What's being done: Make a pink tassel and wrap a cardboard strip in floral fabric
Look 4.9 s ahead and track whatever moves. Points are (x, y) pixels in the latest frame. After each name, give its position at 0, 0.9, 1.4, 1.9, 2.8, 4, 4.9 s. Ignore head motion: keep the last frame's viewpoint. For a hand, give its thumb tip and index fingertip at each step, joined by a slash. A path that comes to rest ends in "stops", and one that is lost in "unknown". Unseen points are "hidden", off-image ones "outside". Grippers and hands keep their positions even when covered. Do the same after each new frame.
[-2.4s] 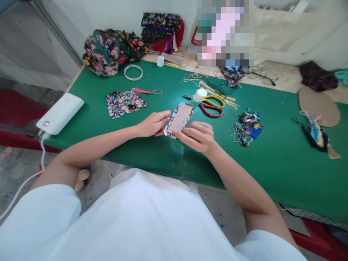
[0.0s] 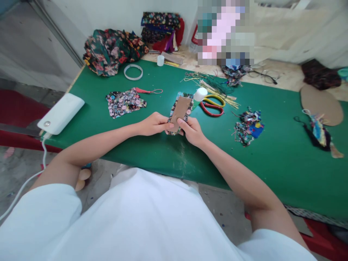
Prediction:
cardboard strip with black floral fabric: (179, 114) (174, 122) (172, 129) (172, 133) (168, 125) (164, 130) (167, 121)
green and white glue stick: (197, 99) (197, 99) (197, 99) (197, 99) (197, 99) (190, 128) (186, 121)
left hand: (178, 126)/(167, 133) (175, 116)/(163, 127) (177, 118)/(163, 126) (175, 117)/(166, 123) (177, 114)/(172, 119) (176, 126)/(173, 131) (176, 120)/(170, 125)
right hand: (177, 119)/(175, 127) (175, 121)/(174, 130) (177, 119)/(181, 130) (177, 121)/(183, 131) (178, 120)/(181, 129) (174, 124)/(175, 121) (173, 124)/(182, 116)

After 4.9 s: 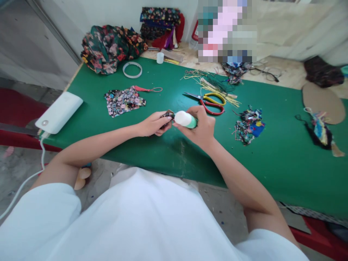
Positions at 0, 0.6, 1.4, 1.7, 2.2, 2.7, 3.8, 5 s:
cardboard strip with black floral fabric: (166, 120) (164, 112) (164, 115) (164, 115) (164, 114) (163, 113) (165, 112) (168, 125)
green and white glue stick: (186, 120) (183, 114) (179, 116) (179, 117) (177, 118) (176, 117) (188, 106) (192, 105)
left hand: (176, 119)/(170, 124) (167, 112)/(171, 111) (164, 116)/(170, 113) (162, 118)/(169, 113) (163, 117)/(168, 113) (162, 116)/(168, 113) (171, 115)/(170, 113) (175, 129)/(175, 125)
right hand: (173, 123)/(182, 115) (180, 116)/(185, 113) (173, 122)/(180, 117) (174, 123)/(179, 116) (172, 125)/(178, 116) (172, 124)/(177, 115) (183, 113)/(185, 102) (176, 125)/(179, 126)

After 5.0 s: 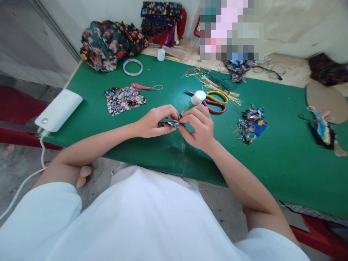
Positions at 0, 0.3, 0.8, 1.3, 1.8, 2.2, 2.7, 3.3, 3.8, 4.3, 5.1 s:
cardboard strip with black floral fabric: (169, 124) (169, 122) (172, 127) (173, 128) (174, 129) (174, 129) (174, 123) (170, 115) (171, 115) (174, 113) (174, 110)
left hand: (176, 127)/(176, 123) (177, 125)/(175, 123) (172, 127)/(171, 129) (172, 130)/(171, 125) (173, 130)/(171, 126) (172, 127)/(169, 126) (175, 126)/(174, 118) (177, 117)/(171, 129) (175, 127)/(167, 129) (177, 130)/(175, 129) unknown
right hand: (177, 123)/(180, 124) (174, 125)/(183, 127) (171, 129)/(177, 130) (177, 128)/(178, 130) (179, 129)/(176, 129) (176, 128)/(177, 130) (180, 126)/(183, 133) (181, 124)/(182, 133) (186, 133)/(192, 131) (178, 125)/(194, 136) (178, 123)/(193, 132)

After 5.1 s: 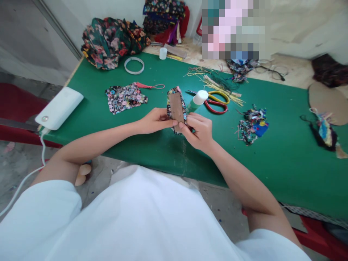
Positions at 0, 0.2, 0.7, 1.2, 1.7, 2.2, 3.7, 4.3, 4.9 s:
cardboard strip with black floral fabric: (176, 109) (177, 110) (178, 112) (177, 112) (175, 117) (168, 110) (175, 125) (173, 126) (168, 108)
right hand: (180, 122)/(194, 132) (180, 121)/(194, 132) (186, 119)/(194, 131) (185, 122)/(189, 129) (178, 123)/(185, 131) (173, 124)/(179, 126) (178, 123)/(183, 114) (185, 120)/(191, 115) (184, 111)/(198, 98)

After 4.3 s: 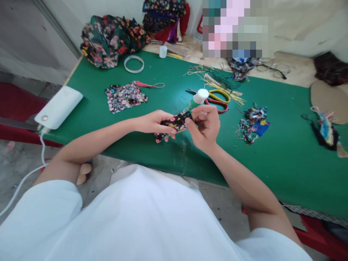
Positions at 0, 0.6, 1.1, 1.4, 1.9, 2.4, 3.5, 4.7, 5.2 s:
cardboard strip with black floral fabric: (173, 125) (168, 106) (164, 101) (167, 106) (170, 110) stops
green and white glue stick: (197, 99) (196, 101) (211, 93) (205, 109) (201, 113) (190, 122) (187, 127) (196, 119) (216, 94)
left hand: (178, 135)/(175, 132) (179, 107)/(171, 107) (174, 99)/(171, 99) (177, 105)/(172, 105) (176, 112)/(176, 109) (172, 114)/(174, 115) (172, 114)/(170, 116) (172, 114)/(170, 116) (178, 109)/(169, 113)
right hand: (186, 119)/(191, 114) (184, 110)/(198, 97) (205, 106)/(214, 93) (199, 108)/(205, 102) (188, 113)/(196, 107) (180, 122)/(185, 117) (177, 128)/(183, 120) (184, 119)/(191, 112) (206, 98)/(216, 87)

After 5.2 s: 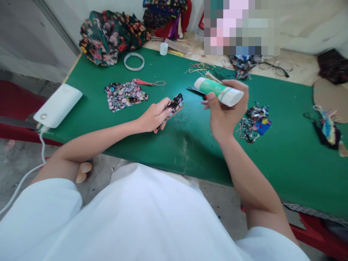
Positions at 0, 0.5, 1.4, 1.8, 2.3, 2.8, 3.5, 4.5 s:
cardboard strip with black floral fabric: (171, 110) (170, 111) (170, 111) (168, 105) (177, 110) (178, 113) (179, 119) (178, 127)
green and white glue stick: (218, 91) (238, 78) (240, 81) stops
left hand: (179, 108)/(169, 112) (177, 104)/(169, 109) (180, 105)/(169, 109) (175, 104)/(173, 101) (182, 110)/(179, 110) (182, 115)/(181, 113) (184, 122)/(181, 121) (181, 129)/(179, 130)
right hand: (207, 96)/(218, 85) (231, 82)/(242, 82) (222, 91)/(235, 82) (237, 88)/(256, 83) (175, 114)/(184, 124) (178, 114)/(186, 122) (184, 113)/(188, 125) (189, 115)/(189, 124)

